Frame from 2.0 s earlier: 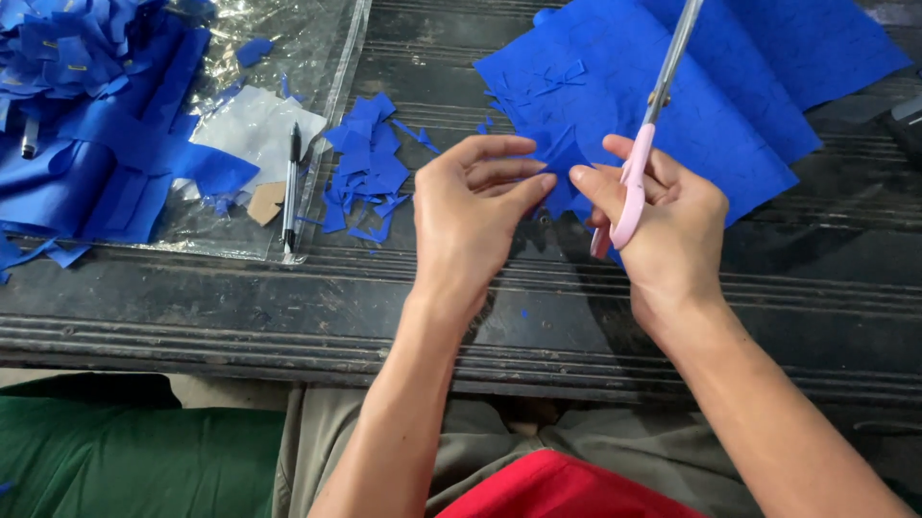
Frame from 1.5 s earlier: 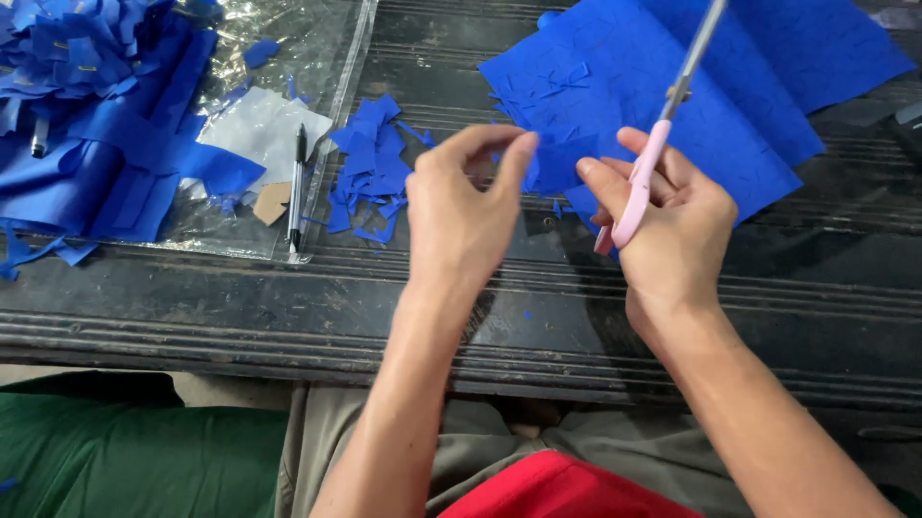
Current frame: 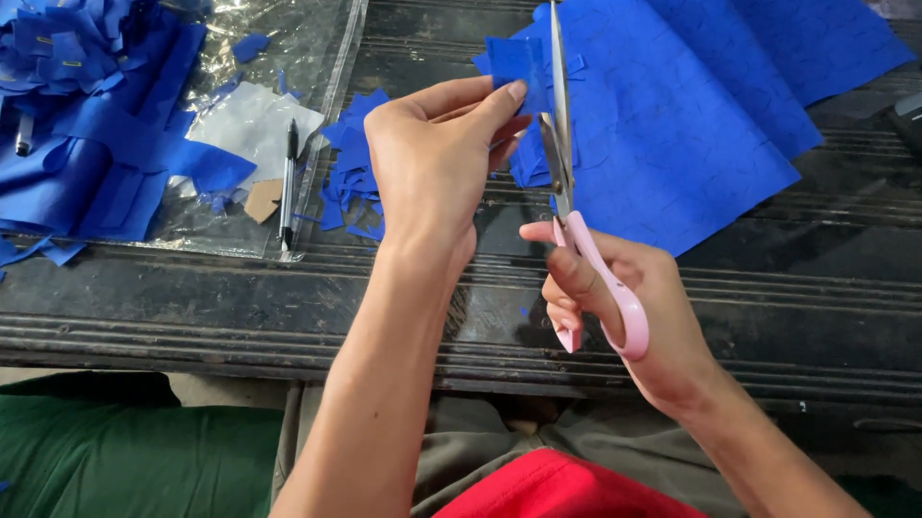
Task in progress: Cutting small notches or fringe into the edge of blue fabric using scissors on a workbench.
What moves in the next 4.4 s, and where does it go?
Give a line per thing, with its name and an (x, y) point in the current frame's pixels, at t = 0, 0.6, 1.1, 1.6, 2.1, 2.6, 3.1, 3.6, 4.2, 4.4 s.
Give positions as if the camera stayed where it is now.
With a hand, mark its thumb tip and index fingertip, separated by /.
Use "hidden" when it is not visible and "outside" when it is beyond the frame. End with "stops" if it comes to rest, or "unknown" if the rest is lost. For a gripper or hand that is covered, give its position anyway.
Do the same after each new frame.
small blue fabric piece: (517, 73) (536, 92) (537, 89) (533, 91) (528, 96) (520, 97) (493, 110) (506, 111) (521, 115) (522, 113)
left hand: (524, 86)/(510, 86) (542, 101)/(526, 101) (544, 100)/(527, 99) (540, 98)/(531, 102) (532, 105)/(531, 113) (526, 108)/(514, 112) (500, 115)/(489, 122) (519, 121)/(487, 122) (535, 125)/(498, 123) (536, 124)/(503, 137)
right hand: (551, 246)/(519, 236) (571, 248)/(530, 241) (569, 244)/(535, 249) (558, 251)/(534, 258) (553, 258)/(534, 264) (554, 258)/(540, 266) (553, 260)/(528, 253) (554, 259)/(517, 255) (560, 250)/(524, 253) (558, 250)/(528, 257)

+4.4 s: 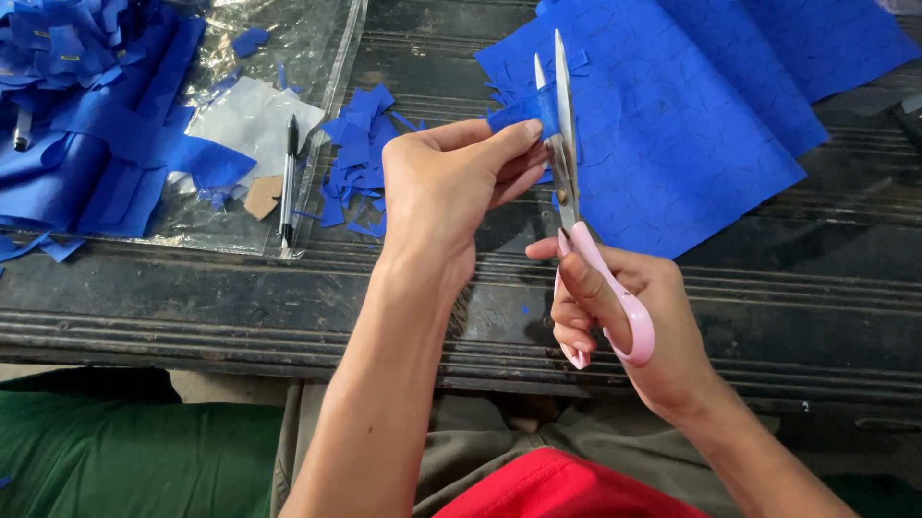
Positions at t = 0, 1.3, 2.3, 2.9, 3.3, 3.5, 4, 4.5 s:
small blue fabric piece: (524, 114) (492, 115) (509, 97) (527, 106) (528, 103) (528, 104) (524, 105) (519, 110)
left hand: (539, 124)/(506, 138) (515, 123)/(481, 132) (520, 118)/(507, 120) (535, 131)/(518, 127) (535, 126)/(520, 125) (535, 128)/(519, 128) (537, 128)/(518, 128) (530, 131)/(512, 122)
right hand: (561, 253)/(529, 259) (559, 260)/(530, 256) (558, 272)/(521, 257) (561, 265)/(523, 257) (561, 267)/(523, 258) (560, 264)/(523, 259) (559, 265)/(527, 270) (548, 270)/(527, 279)

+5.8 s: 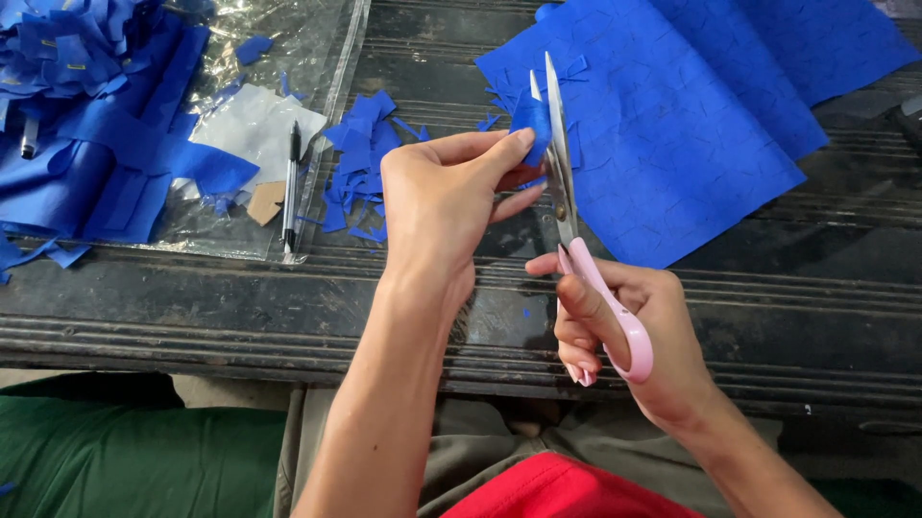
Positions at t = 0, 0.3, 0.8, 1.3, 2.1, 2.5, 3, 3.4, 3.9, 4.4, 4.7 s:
small blue fabric piece: (530, 127) (532, 126) (529, 127) (509, 128) (492, 124) (507, 133) (515, 137) (516, 138) (515, 136) (507, 123) (516, 121)
left hand: (530, 131)/(529, 144) (532, 131)/(531, 143) (529, 133)/(529, 145) (508, 136)/(508, 139) (496, 126)/(499, 147) (517, 138)/(520, 148) (525, 141)/(524, 156) (527, 141)/(521, 155) (527, 139)/(521, 151) (502, 129)/(497, 130) (507, 130)/(503, 119)
right hand: (556, 278)/(526, 273) (557, 274)/(528, 273) (553, 277)/(533, 286) (560, 275)/(532, 273) (552, 299)/(517, 284) (551, 286)/(517, 281) (555, 285)/(521, 280) (556, 284)/(523, 283) (547, 282)/(530, 294) (558, 266)/(526, 272) (551, 257)/(523, 263)

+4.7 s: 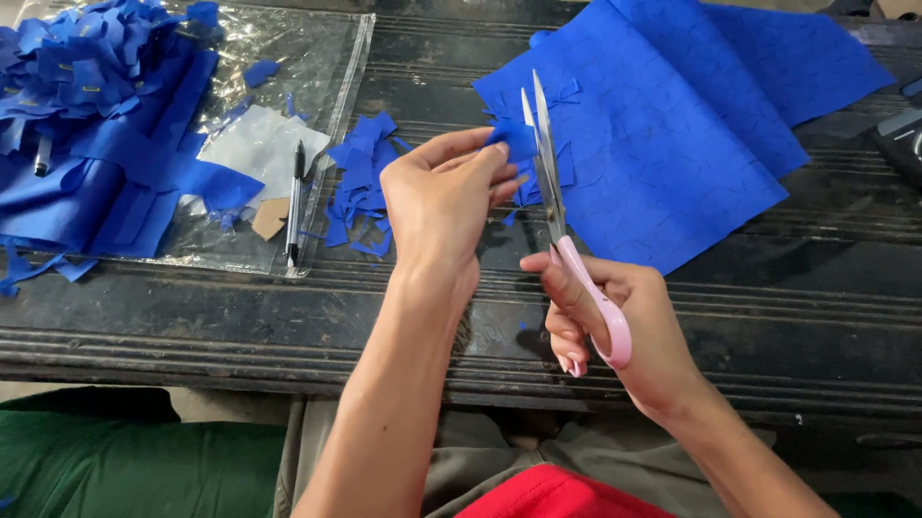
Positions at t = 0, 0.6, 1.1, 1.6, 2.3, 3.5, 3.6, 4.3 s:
pink-handled scissors: (556, 229) (547, 244) (562, 228) (562, 227) (563, 228) (561, 237) (559, 238) (576, 229)
small blue fabric piece: (511, 140) (504, 109) (535, 126) (540, 125) (543, 125) (530, 136) (529, 137) (523, 112)
left hand: (503, 148)/(500, 137) (503, 121)/(496, 117) (536, 141)/(526, 137) (538, 141)/(527, 137) (537, 138)/(530, 136) (526, 140)/(528, 135) (526, 138)/(525, 137) (508, 124)/(505, 121)
right hand: (545, 267)/(519, 273) (541, 293)/(510, 284) (556, 272)/(521, 269) (554, 266)/(522, 274) (555, 266)/(523, 274) (560, 279)/(526, 282) (557, 278)/(527, 285) (563, 272)/(525, 264)

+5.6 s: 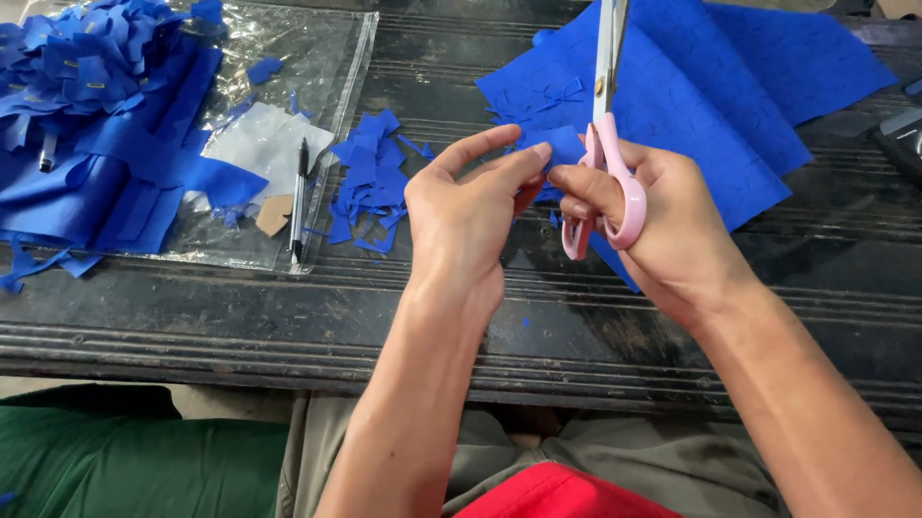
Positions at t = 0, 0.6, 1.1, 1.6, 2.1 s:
pink-handled scissors: (601, 105) (615, 117) (582, 170) (572, 171) (582, 172)
small blue fabric piece: (556, 147) (512, 120) (440, 170) (403, 166) hidden
left hand: (549, 149)/(522, 132) (513, 122)/(495, 124) (421, 176)/(429, 162) (387, 172)/(392, 159) (451, 176)/(421, 150)
right hand: (552, 169)/(579, 185) (557, 190)/(563, 158) (584, 242)/(592, 196) (589, 238)/(599, 190) (778, 105)/(710, 60)

